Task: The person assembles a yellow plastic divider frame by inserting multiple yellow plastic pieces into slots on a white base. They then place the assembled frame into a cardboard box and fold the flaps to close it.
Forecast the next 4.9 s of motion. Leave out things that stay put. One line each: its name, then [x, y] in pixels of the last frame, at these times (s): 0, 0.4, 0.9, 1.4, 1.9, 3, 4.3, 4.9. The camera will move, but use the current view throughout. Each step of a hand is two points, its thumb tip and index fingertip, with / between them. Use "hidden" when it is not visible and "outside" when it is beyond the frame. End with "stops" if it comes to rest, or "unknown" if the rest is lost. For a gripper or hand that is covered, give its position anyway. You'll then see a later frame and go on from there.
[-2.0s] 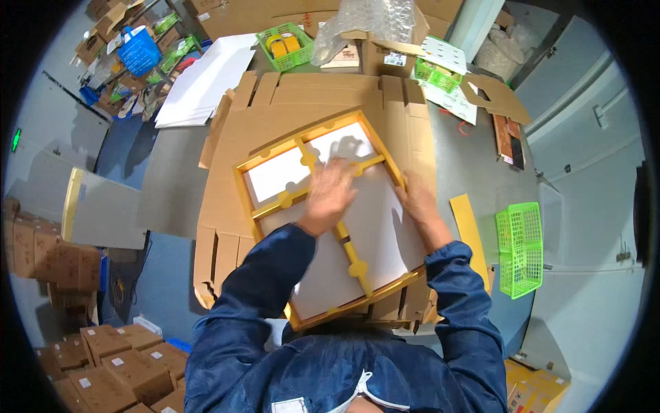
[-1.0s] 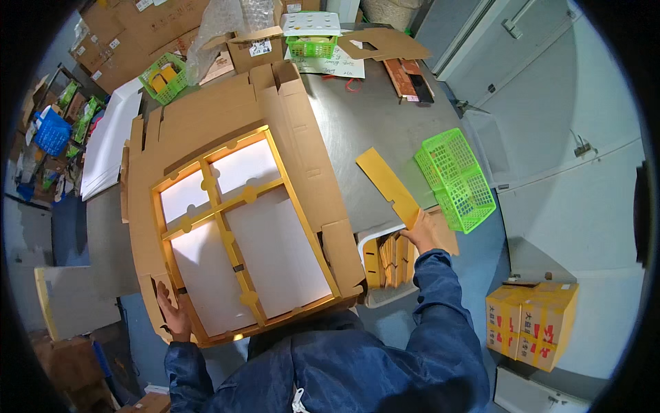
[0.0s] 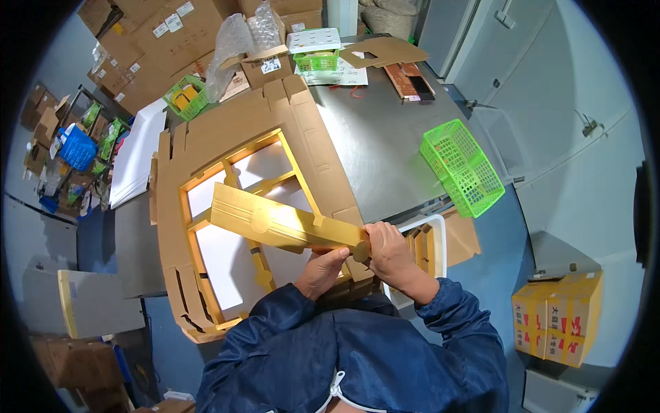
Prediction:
yellow divider strip: [289, 225] [305, 232] [312, 241] [340, 237] [345, 242] [355, 239] [261, 218] [284, 295]
left hand: [345, 250]/[348, 236] [280, 236]/[288, 196] [282, 232]/[288, 207] [312, 235]/[316, 205] [318, 234]/[328, 201] [318, 244]/[327, 226] [297, 244]/[309, 223] [265, 317]/[259, 310]
right hand: [373, 247]/[368, 229] [380, 272]/[383, 247] [383, 288]/[378, 250] [367, 238]/[361, 242] [461, 173]/[470, 162] [342, 250]/[345, 230] [352, 244]/[349, 232] [367, 263]/[349, 248]

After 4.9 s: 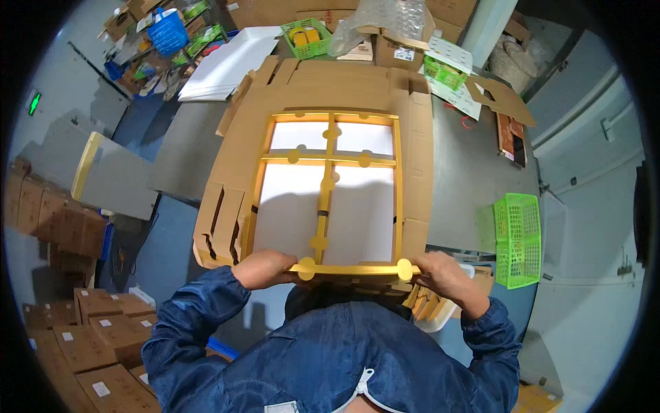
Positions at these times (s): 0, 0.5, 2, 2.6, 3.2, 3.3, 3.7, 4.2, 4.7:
yellow compartment tray with white base: [326, 190] [326, 190] [326, 190] [326, 190] [317, 188] [310, 188] [314, 188] [318, 188] [240, 187]
yellow divider strip: [332, 269] [318, 260] [323, 215] [320, 213] [311, 213] [302, 216] [307, 214] [321, 213] [243, 209]
left hand: [298, 280]/[293, 270] [289, 267]/[285, 260] [310, 217]/[304, 209] [313, 225]/[307, 218] [363, 227]/[362, 221] [357, 226]/[357, 221] [364, 222]/[365, 221] [268, 243]/[264, 242] [245, 256]/[251, 250]
right hand: [417, 277]/[411, 257] [309, 262]/[308, 256] [327, 223]/[337, 221] [328, 225]/[337, 219] [370, 258]/[383, 240] [369, 256]/[381, 244] [376, 250]/[384, 245] [386, 248]/[390, 234] [280, 250]/[293, 240]

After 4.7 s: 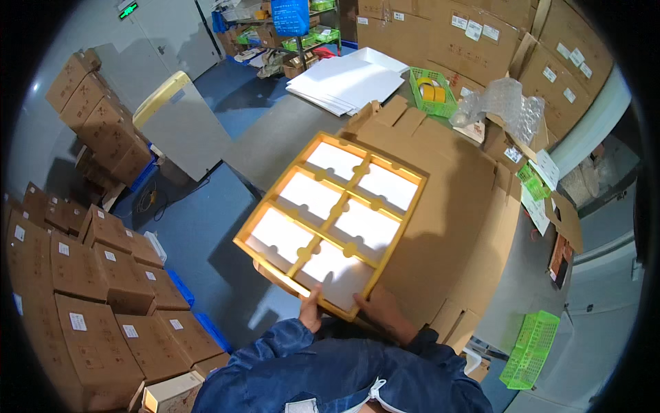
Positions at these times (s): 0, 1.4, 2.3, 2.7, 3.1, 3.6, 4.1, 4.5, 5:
yellow compartment tray with white base: [334, 217] [265, 144] stops
yellow divider strip: [321, 234] [252, 152] stops
flat die-cut cardboard box blank: [407, 217] [414, 226] [416, 223] [418, 220] [418, 216] [418, 215] [418, 216] [412, 225] [403, 230]
small yellow cardboard scraps: hidden hidden hidden hidden hidden hidden [497, 233] [448, 245] [343, 346]
left hand: [315, 285]/[319, 280] [382, 238]/[389, 218] [483, 278]/[489, 262] [485, 271]/[484, 267] [480, 268]/[480, 265] [497, 243]/[500, 236] [497, 226]/[496, 226] [454, 237]/[453, 246] [358, 334]/[361, 335]
right hand: [355, 297]/[367, 290] [478, 299]/[486, 298] [485, 282]/[485, 278] [481, 280]/[479, 278] [496, 247]/[496, 240] [500, 247]/[500, 238] [497, 255]/[498, 245] [465, 327]/[463, 321] [496, 323]/[490, 317]

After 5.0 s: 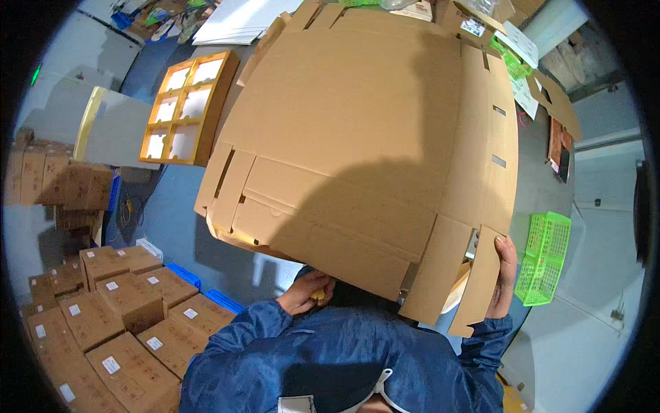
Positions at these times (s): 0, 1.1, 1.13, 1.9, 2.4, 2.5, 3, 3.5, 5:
flat die-cut cardboard box blank: [356, 139] [358, 142] [358, 141] [353, 127] [359, 126] [353, 127] [353, 122] [347, 126] [370, 129]
small yellow cardboard scraps: [319, 294] hidden hidden hidden [347, 212] hidden hidden hidden [295, 107]
left hand: [331, 277]/[335, 276] [331, 245]/[333, 249] [331, 245]/[333, 249] [339, 251]/[346, 248] [305, 242]/[309, 247] [302, 240]/[305, 245] [304, 242]/[310, 244] [223, 152]/[226, 154] [260, 106]/[268, 110]
right hand: [497, 238]/[488, 229] [337, 248]/[346, 228] [337, 249]/[345, 228] [349, 204]/[337, 205] [338, 204]/[329, 209] [329, 213]/[324, 216] [309, 254]/[314, 247] [334, 277]/[334, 269] [292, 102]/[291, 110]

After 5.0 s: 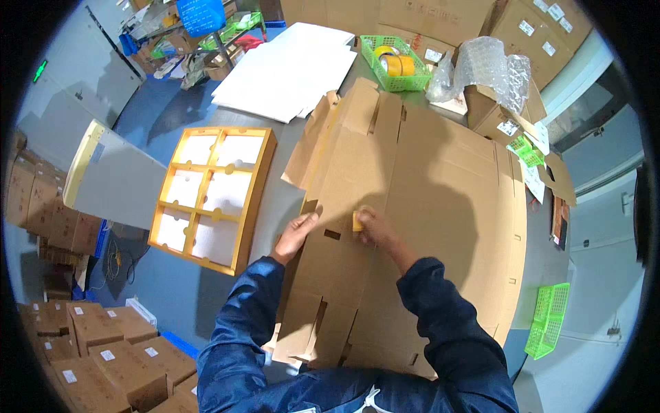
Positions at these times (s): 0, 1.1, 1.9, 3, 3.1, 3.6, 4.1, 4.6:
flat die-cut cardboard box blank: [418, 237] [418, 233] [424, 236] [424, 236] [424, 236] [418, 222] [402, 226] [412, 220]
small yellow cardboard scraps: [357, 221] hidden [404, 269] [554, 327] hidden hidden hidden hidden
left hand: [316, 214]/[323, 218] [330, 181]/[335, 181] [321, 180]/[332, 183] [458, 323]/[462, 310] [435, 301]/[437, 287] [456, 270]/[456, 249] unknown
right hand: [354, 216]/[352, 223] [336, 180]/[342, 175] [410, 251]/[396, 258] [572, 308]/[569, 307] [565, 272]/[564, 269] [483, 141]/[480, 136] [462, 129]/[463, 131] [478, 128]/[475, 120]

